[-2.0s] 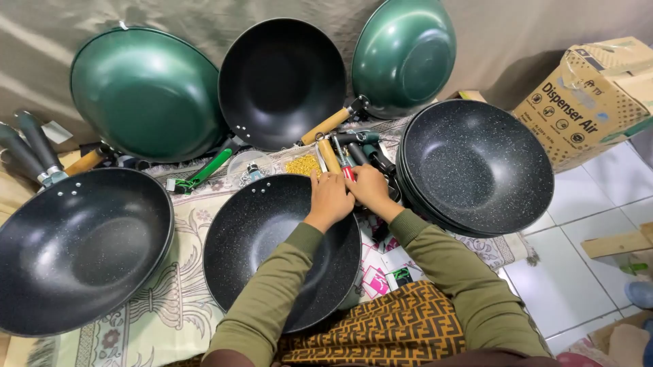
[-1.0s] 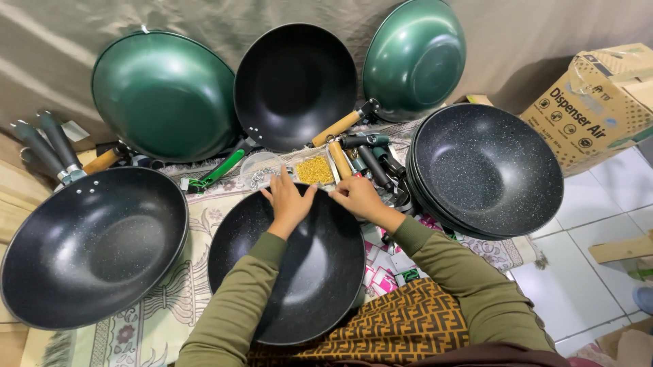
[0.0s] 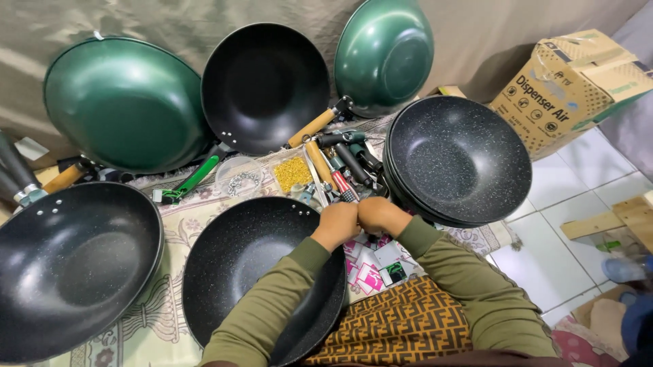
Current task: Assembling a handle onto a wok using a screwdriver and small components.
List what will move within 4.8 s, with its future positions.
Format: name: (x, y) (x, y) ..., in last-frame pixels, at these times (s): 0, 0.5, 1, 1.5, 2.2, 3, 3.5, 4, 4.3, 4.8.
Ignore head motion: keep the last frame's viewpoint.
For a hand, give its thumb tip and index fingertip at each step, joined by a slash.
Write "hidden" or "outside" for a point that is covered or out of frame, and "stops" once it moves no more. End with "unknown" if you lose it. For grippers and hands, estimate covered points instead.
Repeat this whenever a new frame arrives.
black tubular wok handle: (374, 233) (375, 232) (353, 213) (317, 200) (336, 192) (317, 191) (342, 158) (344, 162) (349, 164) (343, 167)
left hand: (359, 229)/(352, 219) (368, 225)/(369, 199) (344, 213)/(338, 173) (323, 192)/(328, 176) (337, 207)/(325, 163) (314, 185)/(305, 175) (315, 189)/(303, 174) (324, 197)/(312, 190) (326, 199)/(314, 192) (328, 201)/(315, 196)
right hand: (376, 232)/(372, 223) (380, 235)/(375, 224) (357, 209)/(355, 194) (330, 210)/(316, 191) (330, 167)/(329, 156) (314, 195)/(310, 172) (337, 163)/(346, 146) (346, 163)/(366, 139) (338, 162)/(370, 136) (333, 164)/(364, 138)

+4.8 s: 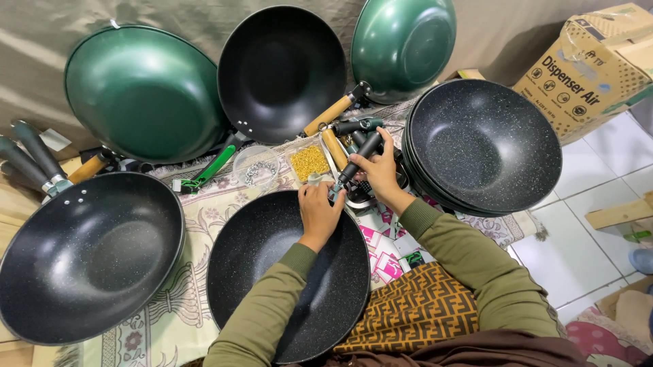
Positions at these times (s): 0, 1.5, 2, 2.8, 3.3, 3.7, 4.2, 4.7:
black tubular wok handle: (360, 157) (334, 160) (333, 160) (333, 160) (333, 160) (333, 160) (333, 160) (334, 154)
left hand: (345, 192)/(332, 187) (330, 181)/(316, 174) (365, 177)/(363, 154) (372, 191)/(355, 164) (374, 196)/(354, 168) (376, 195)/(355, 167) (377, 192)/(361, 165) (361, 167)/(351, 140)
right hand: (351, 155)/(382, 127) (364, 154)/(361, 142) (372, 152)/(369, 145) (370, 150)/(370, 144) (364, 133)/(368, 130) (367, 138)/(368, 136) (367, 136)/(366, 133) (384, 125)/(391, 125)

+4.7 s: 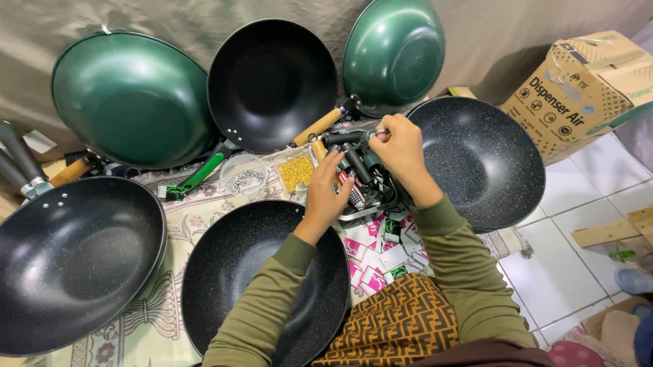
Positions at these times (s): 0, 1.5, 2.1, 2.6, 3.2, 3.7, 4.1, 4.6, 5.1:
black speckled wok: (265, 286) (265, 286) (267, 289) (261, 304) (248, 321) stops
black tubular wok handle: (326, 166) hidden (328, 170) (328, 185) (308, 193) stops
long eye bolt with green end cap: (373, 136) (336, 152) (387, 122) (382, 121) (323, 156) (319, 164) (312, 166) (317, 161) (316, 160)
left hand: (353, 180)/(344, 153) (332, 174)/(336, 170) (332, 189)/(315, 192) (331, 205)/(313, 212) (308, 215)/(293, 222) stops
right hand: (377, 139)/(383, 139) (335, 148)/(333, 125) (394, 111)/(409, 99) (390, 109)/(403, 97) (324, 143)/(328, 134) (318, 153)/(321, 142) (306, 153)/(314, 142) (304, 150)/(319, 142) (318, 141)/(321, 145)

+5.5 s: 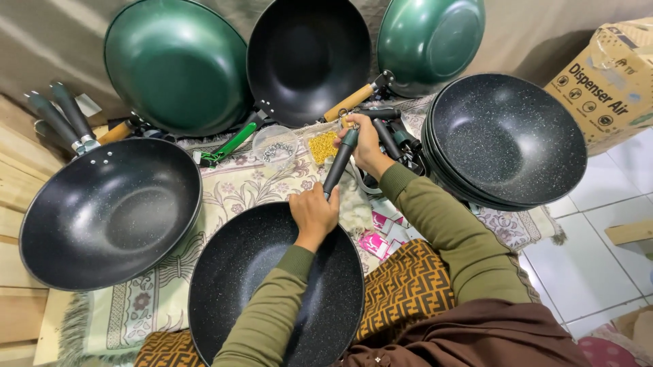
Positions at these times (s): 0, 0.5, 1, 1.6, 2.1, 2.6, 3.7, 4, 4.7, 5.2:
left hand: (339, 189)/(324, 197) (337, 189)/(323, 196) (337, 189)/(322, 193) (339, 188)/(325, 198) (335, 181)/(320, 190) stops
right hand: (349, 117)/(347, 117) (352, 119)/(348, 116) (358, 114)/(346, 110) (351, 122)/(344, 116) (342, 123)/(338, 115) (342, 122)/(343, 127) (340, 122)/(338, 119) (344, 121)/(340, 122) (337, 124)/(336, 123) (348, 122)/(340, 129)

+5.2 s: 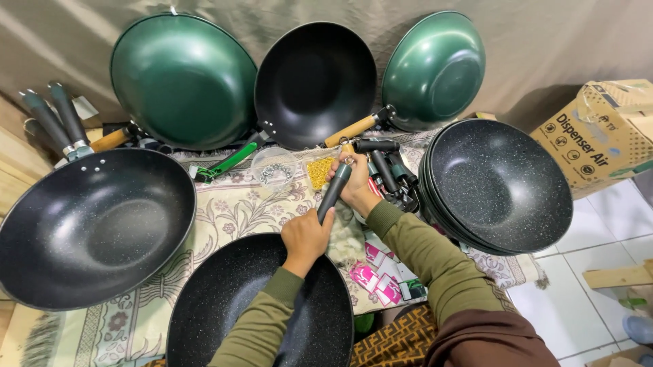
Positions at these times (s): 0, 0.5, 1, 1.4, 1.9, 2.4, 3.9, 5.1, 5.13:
right hand: (351, 151)/(342, 157) (357, 146)/(338, 154) (346, 150)/(337, 158) (339, 157)/(340, 155) (349, 153)/(336, 160) (341, 155)/(336, 153) (355, 150)/(337, 152) (350, 154)/(337, 152) (350, 156)/(336, 150)

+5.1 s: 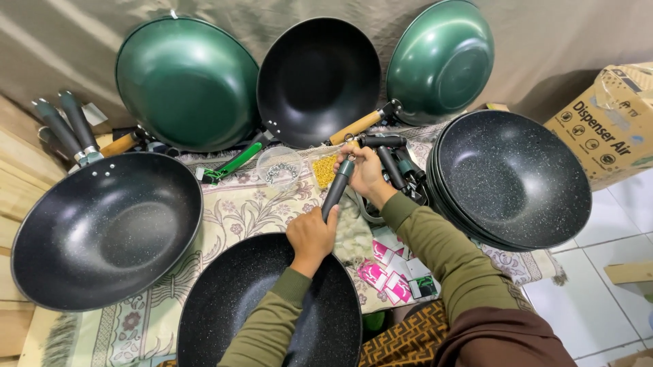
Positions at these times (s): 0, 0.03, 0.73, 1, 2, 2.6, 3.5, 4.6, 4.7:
right hand: (355, 150)/(342, 148) (355, 151)/(340, 146) (347, 149)/(337, 145) (344, 149)/(336, 148) (350, 142)/(331, 147) (351, 143)/(334, 157) (342, 143)/(339, 157) stops

